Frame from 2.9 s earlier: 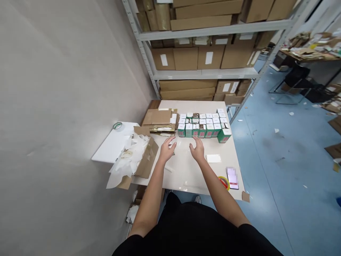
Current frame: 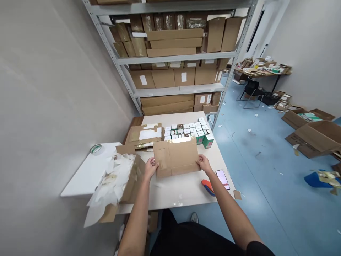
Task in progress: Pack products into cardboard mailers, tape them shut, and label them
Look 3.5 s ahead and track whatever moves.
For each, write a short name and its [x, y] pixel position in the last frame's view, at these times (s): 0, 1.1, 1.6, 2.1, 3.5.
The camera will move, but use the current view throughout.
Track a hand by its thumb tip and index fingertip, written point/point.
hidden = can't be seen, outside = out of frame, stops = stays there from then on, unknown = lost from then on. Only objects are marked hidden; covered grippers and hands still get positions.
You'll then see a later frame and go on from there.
brown cardboard mailer box: [176, 157] [171, 178] [173, 175] stops
left hand: [159, 163]/[156, 158] [160, 175]/[155, 172] [169, 174]/[166, 166] [169, 173]/[167, 168] unknown
right hand: [196, 160]/[196, 156] [190, 172]/[192, 171] [190, 179]/[192, 175] [181, 185]/[185, 177] [183, 179]/[189, 172]

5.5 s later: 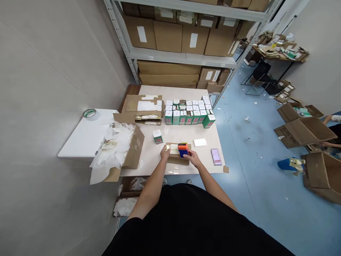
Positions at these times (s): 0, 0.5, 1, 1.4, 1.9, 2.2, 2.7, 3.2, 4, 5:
orange and blue tape dispenser: [183, 149] [181, 149] [184, 150] [184, 151] [185, 150] [183, 151] [176, 149] [174, 149] [177, 146] [176, 144]
left hand: [171, 149]/[167, 146] [168, 149]/[164, 146] [170, 150]/[166, 146] [171, 150]/[167, 146] [180, 152]/[182, 148] [170, 141]/[170, 140] [163, 146]/[162, 147] [165, 149]/[163, 150] [166, 145]/[165, 147] unknown
right hand: [184, 156]/[183, 151] [181, 155]/[180, 150] [184, 156]/[183, 152] [185, 157]/[183, 152] [185, 156]/[183, 152] [185, 157]/[182, 151] [177, 148]/[178, 148] [175, 148]/[178, 148] [178, 144]/[180, 146] [176, 144]/[178, 144]

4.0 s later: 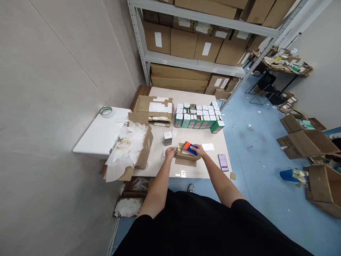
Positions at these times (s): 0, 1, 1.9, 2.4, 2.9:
orange and blue tape dispenser: [189, 148] [188, 146] [189, 147] [207, 148] [217, 153]
right hand: [190, 147]/[191, 148] [188, 146]/[188, 146] [188, 147]/[192, 148] [204, 149]/[210, 150] [214, 153]/[220, 153]

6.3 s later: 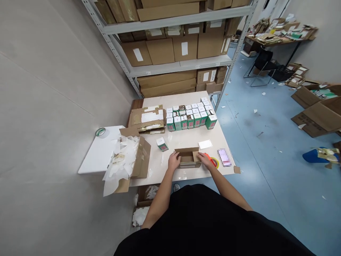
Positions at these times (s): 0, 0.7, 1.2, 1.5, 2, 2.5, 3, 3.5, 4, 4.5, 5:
brown cardboard mailer box: [188, 157] [187, 160] [188, 158] [190, 156] [183, 158] [169, 167] [154, 173] [153, 175] stops
left hand: [179, 157]/[179, 153] [184, 171]/[177, 159] [185, 169]/[181, 167] [184, 167]/[183, 166] [182, 172]/[179, 173] [165, 181]/[164, 183] [154, 186]/[152, 187] [153, 188]/[151, 188] stops
right hand: [198, 155]/[198, 153] [194, 158]/[196, 153] [202, 155]/[202, 154] [201, 154]/[201, 151] [191, 150]/[189, 140] [171, 158]/[171, 157] [137, 161]/[135, 149] [134, 157]/[129, 149] [137, 156]/[133, 153] [129, 151]/[129, 151] [133, 154]/[132, 155]

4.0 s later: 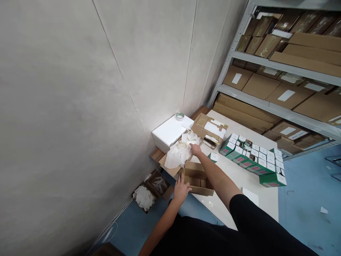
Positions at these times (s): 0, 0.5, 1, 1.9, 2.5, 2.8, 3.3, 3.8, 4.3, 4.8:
brown cardboard mailer box: [197, 179] [198, 179] [197, 178] [204, 177] [228, 183] [243, 193] [239, 191] [234, 187] stops
white foam padding sheet: [189, 144] [192, 142] [191, 148] [200, 147] [239, 176] [247, 193] [242, 189] [237, 184] stops
left hand: [190, 189]/[188, 187] [190, 188]/[188, 187] [190, 189]/[188, 187] [196, 185]/[194, 183] [216, 188]/[214, 186] [228, 194]/[225, 192] [224, 192]/[223, 191] [219, 185]/[221, 179] [210, 154]/[206, 148] [206, 151]/[202, 144]
right hand: [192, 151]/[189, 146] [193, 143]/[192, 143] [193, 148]/[191, 147] [203, 143]/[200, 143] [237, 175]/[234, 171] [247, 193]/[241, 187] unknown

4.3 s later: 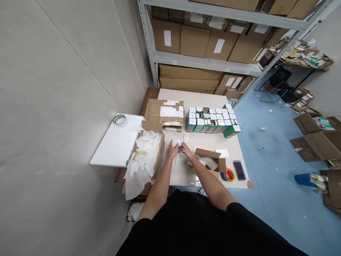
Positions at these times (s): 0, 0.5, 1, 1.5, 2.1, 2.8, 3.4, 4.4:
brown cardboard mailer box: [207, 163] [207, 163] [207, 163] [208, 161] [207, 171] [181, 178] [180, 172] [181, 171]
green and white product carton: [177, 146] [177, 145] [206, 153] [205, 162] [204, 173] [182, 176] [180, 171] [180, 171]
small white foam padding piece: hidden hidden hidden hidden hidden hidden [148, 157] [153, 164]
left hand: [177, 144]/[172, 140] [172, 145]/[166, 140] [198, 151]/[195, 146] [199, 172]/[199, 162] [201, 182]/[199, 181] [183, 191]/[182, 191] [180, 183]/[179, 182] [180, 182]/[179, 181]
right hand: [183, 144]/[181, 141] [190, 145]/[190, 141] [218, 154]/[218, 150] [227, 160]/[227, 154] [217, 164]/[213, 158] [162, 160]/[157, 152] [149, 158]/[146, 158] [158, 165]/[156, 167]

